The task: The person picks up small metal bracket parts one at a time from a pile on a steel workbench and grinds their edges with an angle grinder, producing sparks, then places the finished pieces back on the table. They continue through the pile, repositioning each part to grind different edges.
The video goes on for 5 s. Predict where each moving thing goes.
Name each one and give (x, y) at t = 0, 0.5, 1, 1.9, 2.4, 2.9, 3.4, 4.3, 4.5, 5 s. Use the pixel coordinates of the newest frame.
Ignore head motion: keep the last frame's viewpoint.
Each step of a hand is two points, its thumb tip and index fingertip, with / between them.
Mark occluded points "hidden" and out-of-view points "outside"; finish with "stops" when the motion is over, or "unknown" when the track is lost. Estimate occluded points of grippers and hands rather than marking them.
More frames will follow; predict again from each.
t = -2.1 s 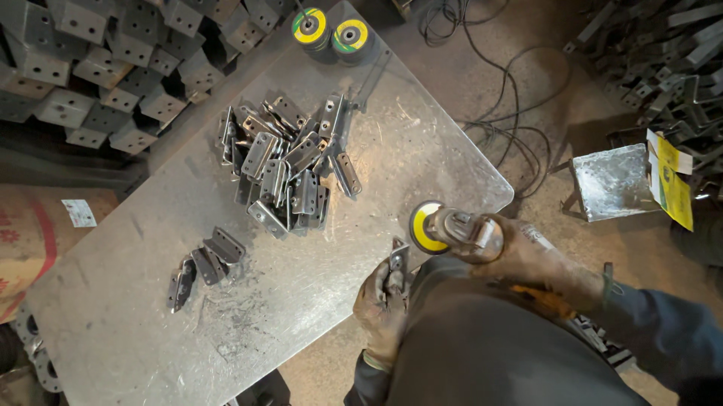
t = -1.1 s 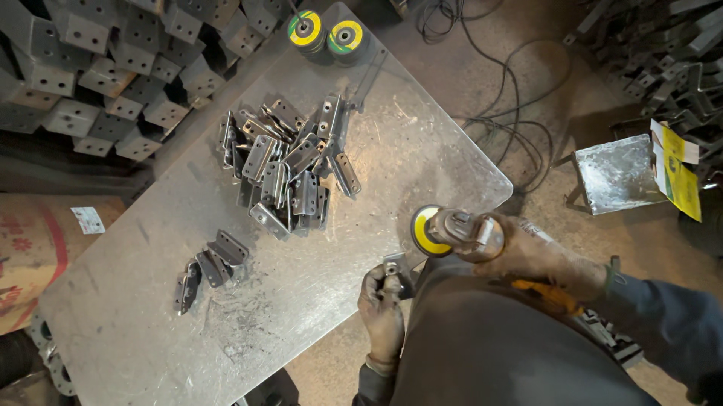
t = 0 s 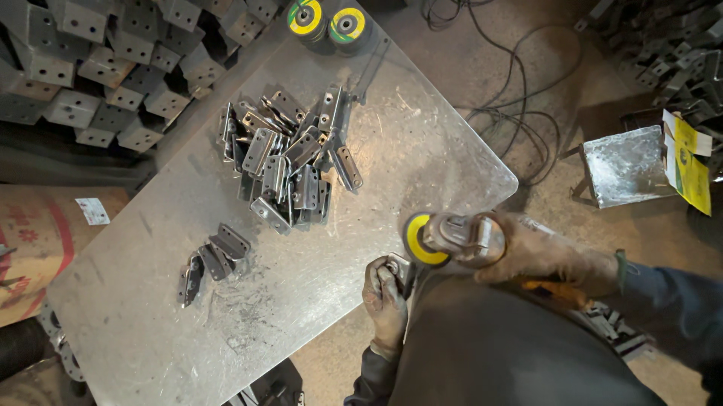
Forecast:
yellow angle grinder: (490, 246) (497, 245) (502, 232) (473, 241) (501, 235) (498, 238) (503, 234) (520, 233) (517, 236) (481, 237)
steel angle bracket with holes: (400, 275) (401, 275) (383, 247) (395, 268) (403, 257) (398, 251) (398, 254) (387, 253) (382, 255) (386, 250)
left hand: (385, 267)/(393, 261) (376, 265)/(385, 256) (376, 255)/(370, 251) (400, 264)/(392, 254) (388, 272)/(382, 265) (391, 271)/(389, 262) (386, 276)/(382, 267) (385, 274)/(390, 262) (374, 286)/(383, 270) (379, 257)/(372, 246)
right hand: (482, 278)/(467, 237) (477, 266)/(453, 235) (491, 257)/(469, 225) (466, 272)/(450, 230) (478, 255)/(463, 219) (486, 265)/(462, 228) (485, 258)/(466, 224) (501, 256)/(484, 223) (496, 261)/(480, 228) (472, 265)/(462, 221)

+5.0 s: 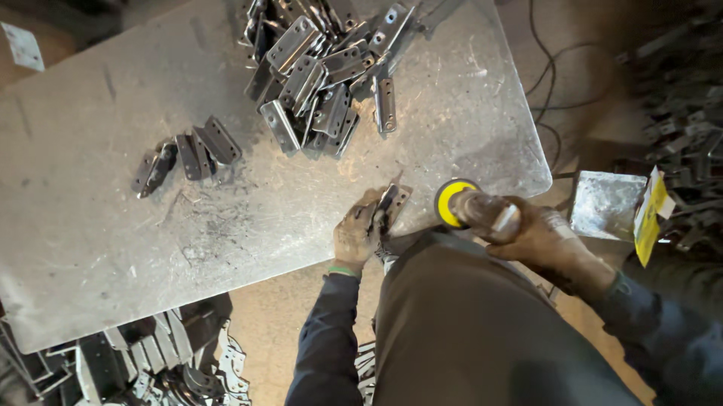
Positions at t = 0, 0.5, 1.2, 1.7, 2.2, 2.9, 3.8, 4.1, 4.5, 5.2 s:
yellow angle grinder: (504, 226) (448, 240) (464, 217) (465, 208) (518, 213) (555, 209) (570, 175) (556, 173) (549, 175) (532, 197)
steel angle bracket with holes: (390, 208) (394, 205) (394, 213) (400, 213) (393, 201) (383, 203) (410, 231) (378, 221) (343, 204) (348, 184)
left hand: (380, 213)/(376, 199) (383, 211)/(380, 195) (383, 214)/(384, 194) (384, 217)/(386, 196) (385, 207)/(368, 195) (375, 217)/(370, 205) (408, 264)/(405, 251) (364, 243)/(359, 233) (324, 223)/(351, 233) (320, 193)/(335, 191)
right hand: (487, 250)/(487, 204) (450, 266)/(437, 218) (454, 249)/(455, 197) (456, 234)/(456, 188) (492, 234)/(505, 188) (528, 227)/(532, 195) (548, 197)/(541, 170) (532, 192)/(525, 167) (520, 191)/(526, 164) (502, 208)/(510, 177)

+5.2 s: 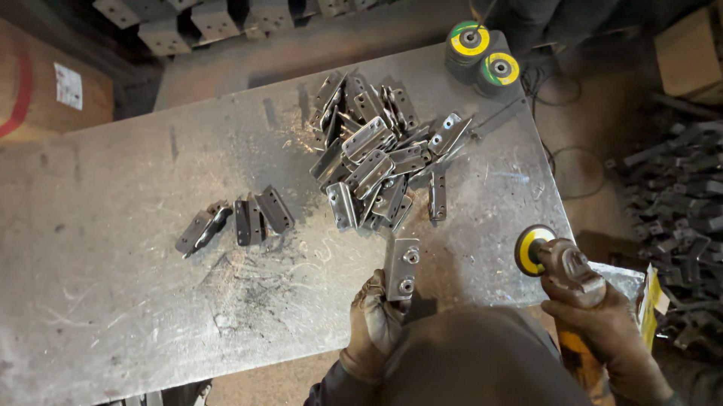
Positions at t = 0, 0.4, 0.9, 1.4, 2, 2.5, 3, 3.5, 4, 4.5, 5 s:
yellow angle grinder: (578, 300) (565, 297) (537, 279) (495, 273) (497, 275) (526, 281) (553, 283) (555, 290) (558, 293) (560, 294) (573, 274)
steel angle bracket with holes: (402, 268) (404, 259) (418, 272) (416, 281) (415, 279) (419, 277) (421, 279) (416, 262) (416, 265) (396, 234) (368, 137)
left hand: (373, 274)/(390, 274) (390, 265)/(404, 260) (412, 277)/(399, 251) (415, 284)/(401, 251) (419, 284)/(404, 249) (422, 281)/(410, 258) (427, 284)/(424, 270) (407, 259)/(415, 258) (407, 273)/(409, 269) (388, 237)/(394, 229) (451, 273)/(454, 247)
right hand: (550, 308)/(554, 277) (538, 306)/(543, 274) (502, 293)/(514, 240) (465, 285)/(491, 231) (472, 294)/(500, 235) (502, 297)/(520, 246) (529, 300)/(514, 254) (531, 299)/(524, 259) (533, 307)/(528, 264) (533, 303)/(540, 260) (552, 292)/(555, 254)

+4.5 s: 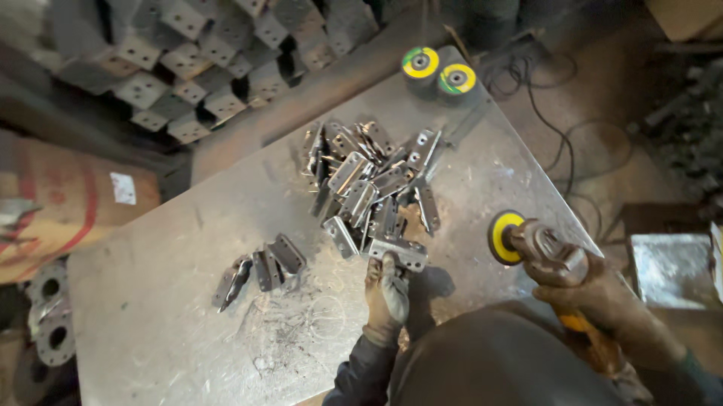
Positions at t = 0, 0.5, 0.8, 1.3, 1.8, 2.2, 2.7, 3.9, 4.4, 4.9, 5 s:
yellow angle grinder: (563, 277) (568, 255) (536, 221) (514, 236) (513, 237) (507, 232) (504, 243) (588, 299) (579, 288) (504, 266) (494, 266)
steel angle bracket with holes: (398, 253) (349, 171) stops
steel angle bracket with holes: (286, 254) (286, 254) (286, 254) (286, 254) (286, 254) (286, 254) (286, 254) (378, 295) (446, 278) (451, 281) (451, 284)
left hand: (386, 256)/(392, 248) (448, 279)/(449, 253) (565, 294)/(547, 238) (562, 286)/(538, 256) (573, 306)/(531, 256) (548, 316)/(522, 259) (532, 331)/(516, 281) (366, 306)/(361, 298) (444, 291)/(429, 275) (447, 298)/(435, 277) (447, 300)/(435, 277)
right hand: (537, 292)/(536, 247) (550, 277)/(547, 238) (521, 233)/(514, 208) (539, 299)/(526, 249) (538, 278)/(521, 228) (505, 266)/(499, 235) (495, 268)/(486, 232) (565, 316)/(569, 279) (557, 305)/(561, 263) (494, 291)/(494, 241) (487, 290)/(485, 240)

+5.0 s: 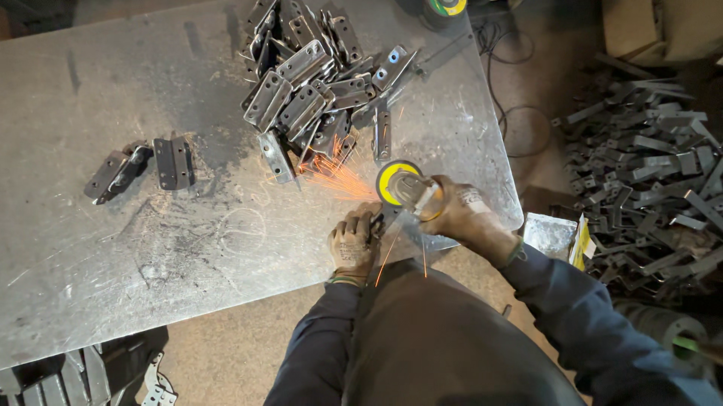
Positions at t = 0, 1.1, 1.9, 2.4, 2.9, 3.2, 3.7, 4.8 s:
yellow angle grinder: (434, 205) (430, 201) (433, 195) (423, 199) (422, 195) (423, 194) (497, 214) (434, 201)
right hand: (422, 227)/(431, 179) (416, 222)/(424, 177) (415, 208)/(426, 172) (414, 225)/(422, 173) (413, 216)/(422, 177) (414, 218)/(422, 177) (473, 233)/(491, 195) (422, 225)/(427, 180)

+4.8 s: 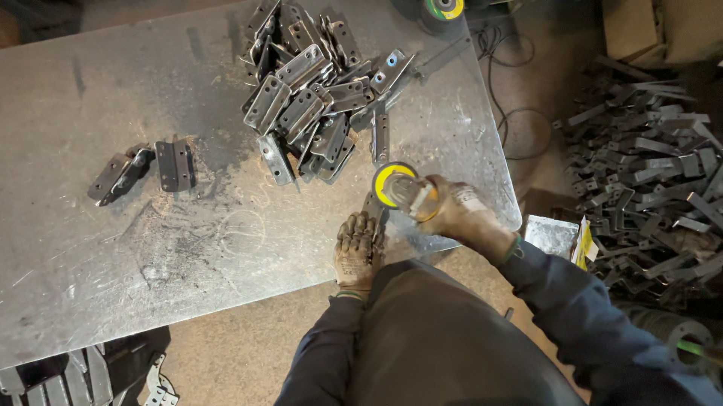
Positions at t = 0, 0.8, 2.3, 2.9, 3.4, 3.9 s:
yellow angle grinder: (432, 203) (419, 202) (421, 204) (477, 212) (476, 242) (429, 260)
steel angle bracket with holes: (374, 217) (377, 221) (376, 221) (370, 244) (370, 270) (381, 263)
left hand: (381, 236)/(372, 216) (379, 238)/(372, 215) (379, 235)/(374, 212) (359, 248)/(367, 248) (366, 284)/(366, 277) (376, 270)/(375, 264)
right hand: (420, 227)/(425, 182) (416, 226)/(415, 185) (412, 222)/(416, 181) (458, 234)/(468, 193) (462, 265)/(474, 223) (428, 284)/(424, 236)

